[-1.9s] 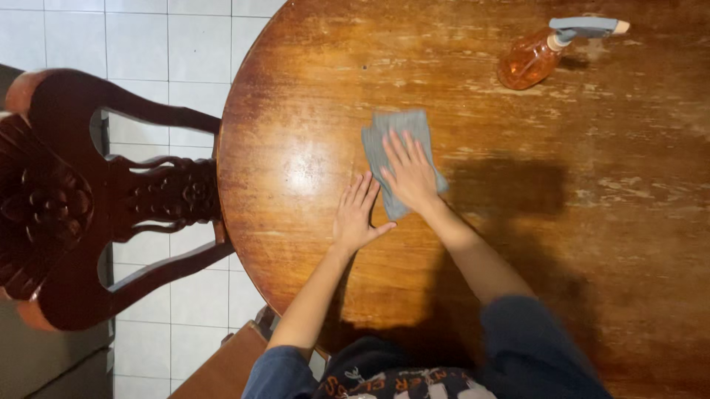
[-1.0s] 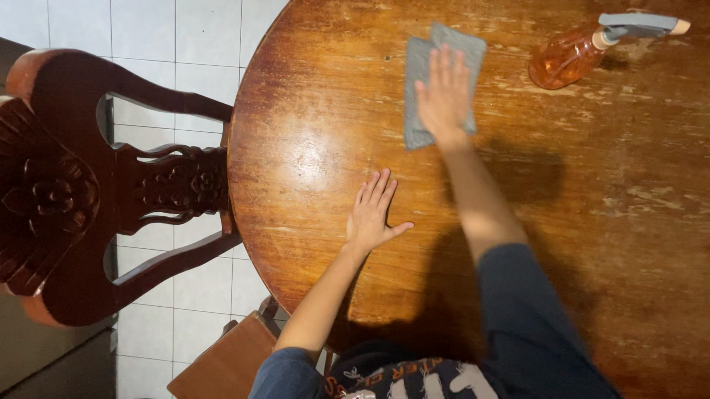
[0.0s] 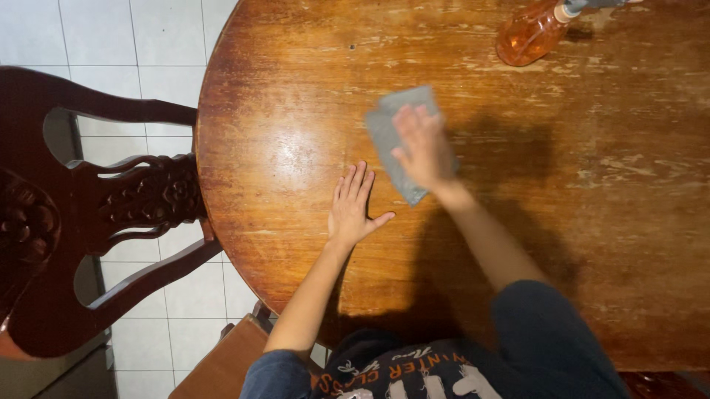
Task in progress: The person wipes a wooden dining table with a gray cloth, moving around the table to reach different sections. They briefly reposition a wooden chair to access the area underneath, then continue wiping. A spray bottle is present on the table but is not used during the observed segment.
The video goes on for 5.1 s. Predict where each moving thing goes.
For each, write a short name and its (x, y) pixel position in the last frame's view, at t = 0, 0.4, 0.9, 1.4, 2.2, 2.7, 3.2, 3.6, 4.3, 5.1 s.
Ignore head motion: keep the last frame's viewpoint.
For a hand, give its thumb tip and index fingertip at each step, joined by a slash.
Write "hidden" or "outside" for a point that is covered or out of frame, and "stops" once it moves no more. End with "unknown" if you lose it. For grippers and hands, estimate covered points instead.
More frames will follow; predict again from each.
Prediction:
gray cloth: (409, 142) (386, 116) (400, 86) (393, 61) (401, 62) (399, 119) (417, 145) (406, 129) (435, 150) (392, 150)
left hand: (394, 215)/(368, 170) (394, 215)/(369, 170) (392, 213)/(368, 169) (388, 208)/(364, 161) (383, 203)/(359, 158) (384, 203)/(359, 159) (388, 203)/(362, 159) (390, 208)/(360, 162) (389, 204)/(359, 159) (384, 201)/(353, 158)
right hand: (393, 150)/(398, 113) (363, 123)/(375, 88) (375, 90)/(390, 54) (370, 73)/(376, 36) (378, 62)/(389, 28) (376, 127)/(389, 91) (395, 155)/(410, 122) (391, 135)/(398, 101) (412, 156)/(428, 126) (365, 159)/(376, 127)

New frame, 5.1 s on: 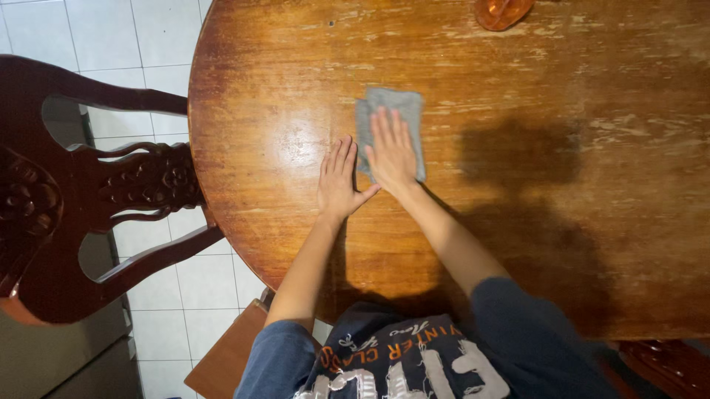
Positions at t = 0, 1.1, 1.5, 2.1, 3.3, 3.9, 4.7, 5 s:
gray cloth: (390, 134) (466, 154) (441, 141) (429, 163) (442, 203) (457, 219) (433, 191) (480, 166)
left hand: (382, 185)/(351, 142) (394, 188)/(373, 146) (396, 190)/(366, 142) stops
right hand: (363, 143)/(374, 110) (438, 159)/(452, 127) (416, 142)/(423, 108) (405, 167)/(409, 135) (411, 209)/(417, 176) (424, 225)/(432, 192) (402, 197)/(407, 165) (451, 167)/(464, 135)

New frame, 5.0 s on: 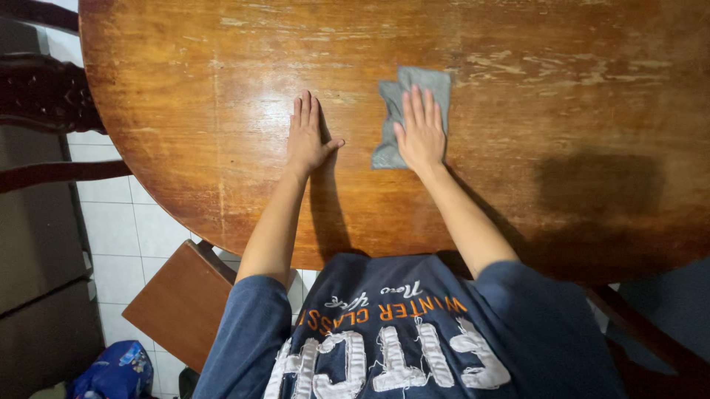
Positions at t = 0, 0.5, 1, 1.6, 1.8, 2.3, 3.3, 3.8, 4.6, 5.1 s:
gray cloth: (413, 117) (389, 132) (391, 140) (383, 167) (378, 139) (376, 138) (386, 136) stops
carved wooden chair: (616, 344) (616, 344) (616, 344) (616, 344) (616, 344) (616, 344) (657, 249) (627, 273) (551, 323) (429, 345)
left hand: (342, 144)/(311, 96) (338, 142)/(308, 100) (401, 166)/(409, 129) (396, 193)/(397, 157) (398, 154)/(386, 119) (398, 151)/(379, 118) (546, 212)/(546, 214) (546, 211)/(535, 225) (512, 294)/(509, 312) (411, 340)/(409, 359)
right hand: (395, 124)/(408, 92) (372, 141)/(378, 109) (409, 142)/(411, 125) (425, 164)/(427, 149) (431, 154)/(429, 143) (435, 151)/(434, 137) (553, 166)/(558, 145) (649, 234)/(656, 221) (709, 323)/(662, 305) (554, 357)/(532, 341)

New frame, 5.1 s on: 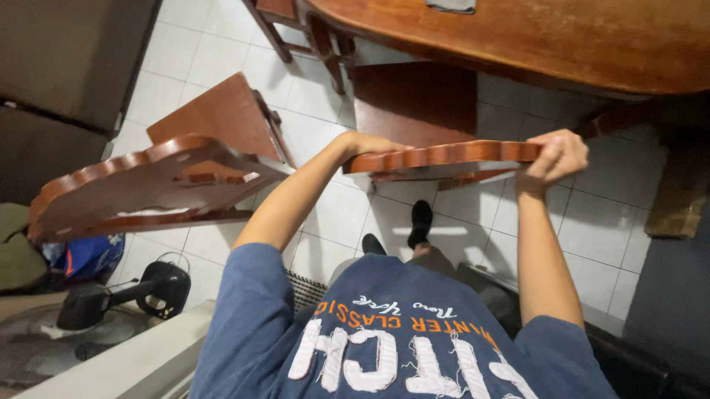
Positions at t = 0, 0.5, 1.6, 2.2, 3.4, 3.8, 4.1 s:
gray cloth: (451, 4) (451, 4) outside outside outside outside outside
carved wooden chair: (427, 161) (321, 156) (296, 106) stops
left hand: (412, 149)/(403, 173) (287, 161)/(292, 177) outside outside outside stops
right hand: (556, 141)/(534, 146) (374, 132)/(378, 146) outside outside outside outside outside

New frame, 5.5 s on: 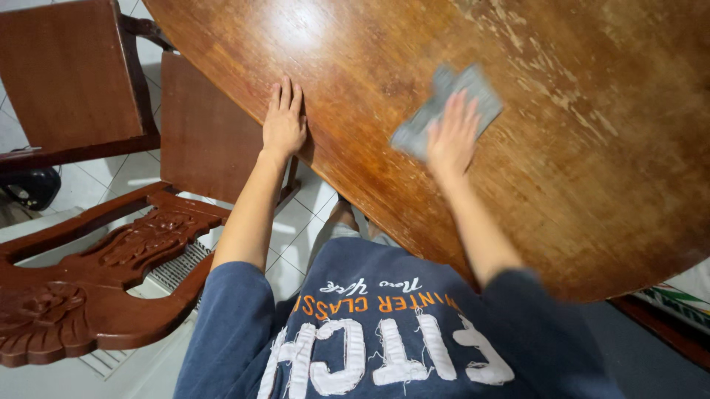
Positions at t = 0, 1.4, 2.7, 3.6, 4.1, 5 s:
gray cloth: (447, 113) (421, 129) (415, 100) (402, 85) (401, 49) (409, 51)
orange spray bottle: hidden hidden hidden outside outside (493, 85)
left hand: (305, 119)/(297, 85) (361, 151)/(348, 104) (356, 123)/(353, 84) (408, 107)/(419, 60) (412, 69)/(418, 16) (414, 84)/(422, 35)
right hand: (433, 120)/(456, 92) (395, 143)/(418, 110) (394, 109)/(414, 74) outside outside (510, 52)/(559, 34)

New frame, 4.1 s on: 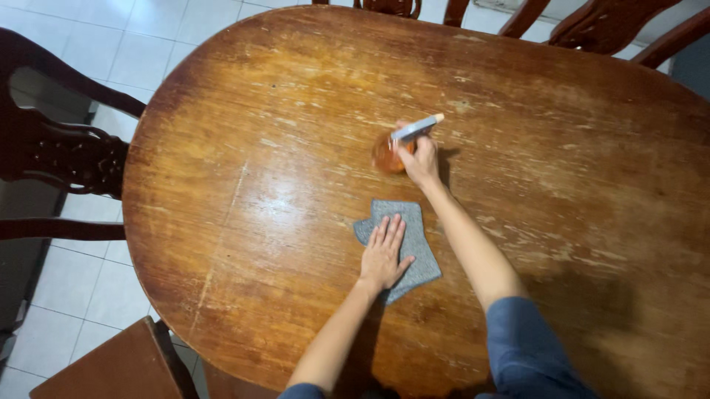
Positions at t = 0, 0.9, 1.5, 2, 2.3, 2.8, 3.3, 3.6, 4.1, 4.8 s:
gray cloth: (398, 247) (406, 244) (483, 288) (500, 282) (501, 281) (565, 288) (568, 310) (559, 330) (495, 329) (507, 336)
orange spray bottle: (396, 150) (485, 257) (549, 266) (561, 245) (596, 249) (620, 296) (644, 377) outside outside outside
left hand: (414, 258)/(401, 221) (421, 266)/(410, 231) (495, 311)/(499, 275) (514, 302)/(514, 264) (516, 301)/(514, 263) (573, 319)/(585, 280) (576, 338)/(588, 300) (567, 360)/(580, 322) (510, 349)/(505, 310) (521, 361)/(520, 324)
right hand: (396, 146)/(400, 128) (483, 231)/(512, 207) (552, 221)/(551, 222) (560, 198)/(561, 199) (616, 201)/(612, 204) (647, 245)/(642, 250) (679, 332)/(669, 340) (646, 361)/(640, 365) (573, 398)/(576, 395) outside

